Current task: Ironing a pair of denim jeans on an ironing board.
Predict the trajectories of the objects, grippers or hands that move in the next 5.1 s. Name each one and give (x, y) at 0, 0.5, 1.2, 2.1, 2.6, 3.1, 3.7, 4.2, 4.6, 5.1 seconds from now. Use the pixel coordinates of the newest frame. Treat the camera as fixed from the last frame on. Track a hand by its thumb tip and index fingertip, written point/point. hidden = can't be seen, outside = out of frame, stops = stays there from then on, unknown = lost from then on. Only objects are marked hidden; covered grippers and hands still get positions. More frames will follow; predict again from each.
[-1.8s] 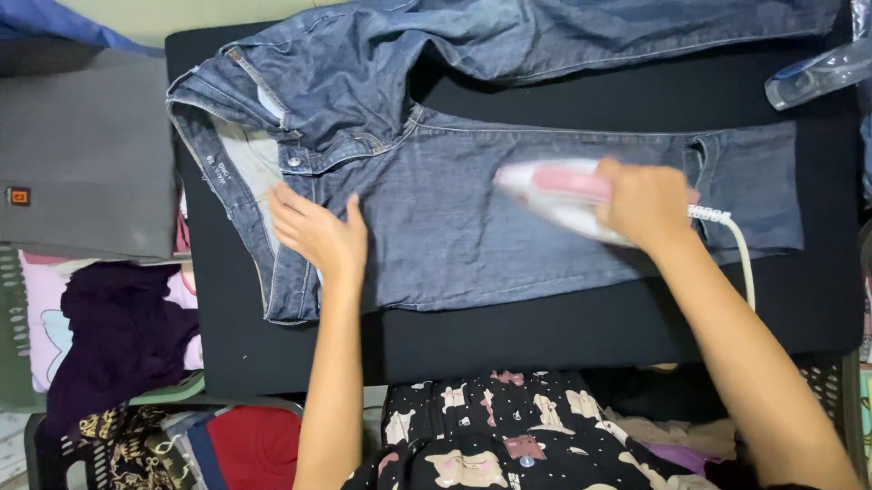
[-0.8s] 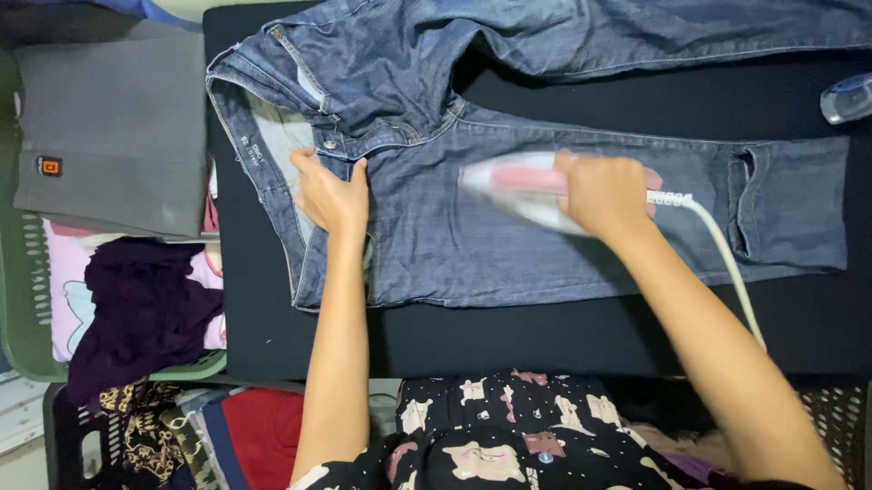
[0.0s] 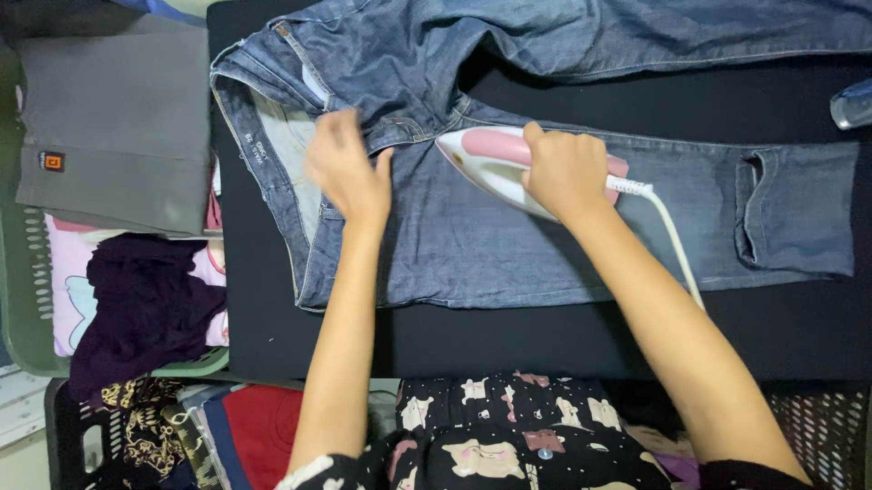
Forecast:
pink and white iron: (520, 167) (490, 192) (607, 186) (512, 184) (538, 187) (508, 204) (628, 235) (622, 235) (625, 242) (628, 243)
left hand: (388, 149)/(356, 125) (328, 161)/(319, 164) (325, 164)/(317, 166) (322, 166)/(319, 171) (323, 166)/(320, 171) (315, 167)/(314, 172) (405, 253)/(385, 257) (364, 233)/(403, 244) (368, 250)/(404, 254) (429, 256)/(444, 261)
right hand: (531, 173)/(530, 158) (494, 184)/(492, 168) (622, 188)/(620, 159) (485, 178)/(520, 158) (505, 187)/(550, 173) (475, 215)/(513, 188) (607, 238)/(649, 229) (604, 235)/(646, 230) (606, 248)/(646, 239) (607, 246)/(648, 241)

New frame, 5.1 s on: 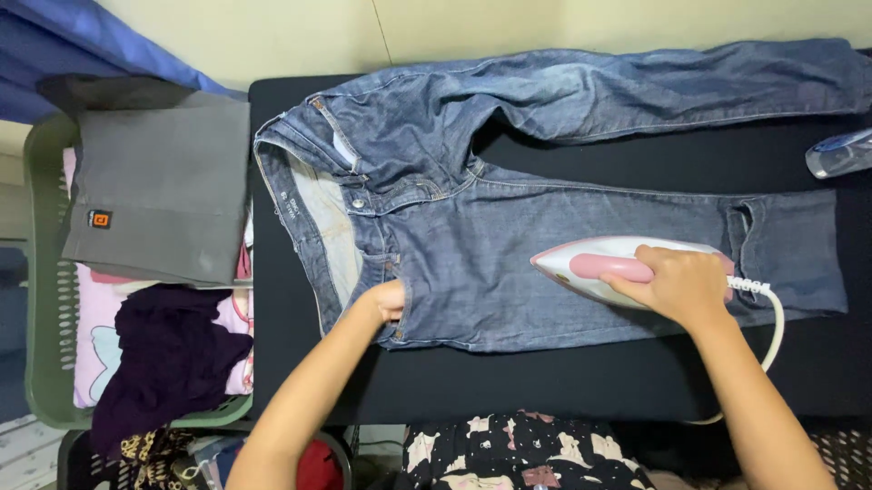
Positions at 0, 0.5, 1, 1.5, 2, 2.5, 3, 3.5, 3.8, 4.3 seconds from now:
pink and white iron: (627, 272) (629, 268) (582, 277) (467, 277) (457, 264) (460, 279) (529, 285) (593, 280) (555, 270) (524, 259)
left hand: (440, 288)/(455, 293) (408, 271)/(431, 271) (344, 265)/(329, 276) (338, 263)/(327, 272) (339, 261)/(328, 270) (339, 261)/(328, 268) (341, 261)/(330, 267) (340, 259)/(330, 266) (339, 258)/(328, 265) (357, 215)/(343, 215)
right hand: (608, 276)/(646, 270) (608, 273)/(646, 266) (561, 289)/(597, 276) (438, 311)/(477, 290) (419, 282)/(462, 266) (426, 303)/(464, 282) (499, 298)/(535, 274) (576, 299)/(601, 276) (534, 267)/(571, 254) (500, 267)/(533, 245)

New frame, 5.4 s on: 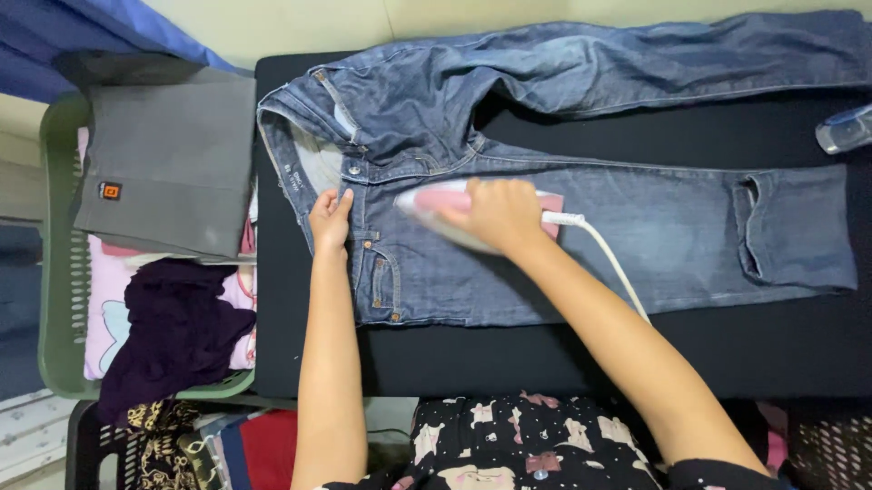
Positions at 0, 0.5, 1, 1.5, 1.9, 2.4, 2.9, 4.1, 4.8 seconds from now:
pink and white iron: (477, 214) (661, 231) (524, 244) (482, 261) (483, 269) (470, 221) (478, 232) (495, 269) (564, 254)
right hand: (437, 218)/(477, 206) (635, 218)/(674, 214) (496, 241)/(538, 236) (445, 275)/(488, 259) (446, 297)/(482, 272) (428, 227)/(465, 210) (443, 237)/(482, 221) (460, 297)/(493, 272) (536, 264)/(564, 255)

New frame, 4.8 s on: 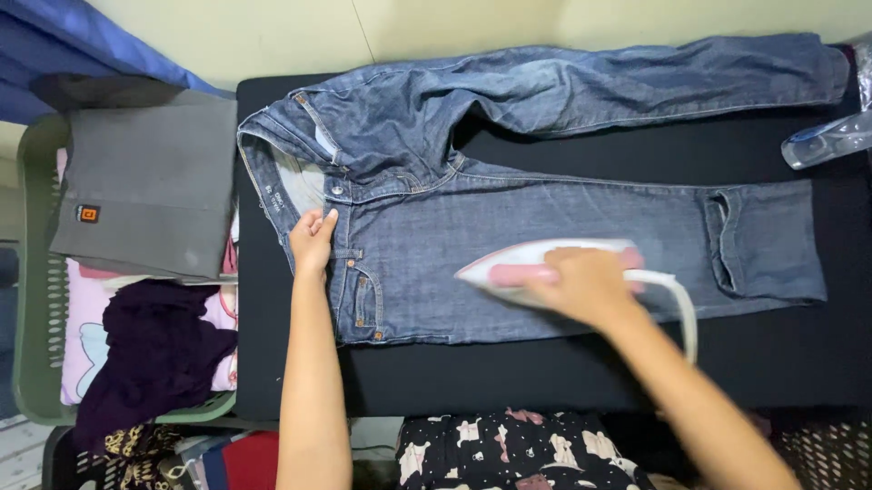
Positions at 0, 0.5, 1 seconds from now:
pink and white iron: (550, 274) (460, 267) (480, 271)
right hand: (523, 285)/(550, 275) (419, 275)/(460, 263) (438, 270)/(481, 263)

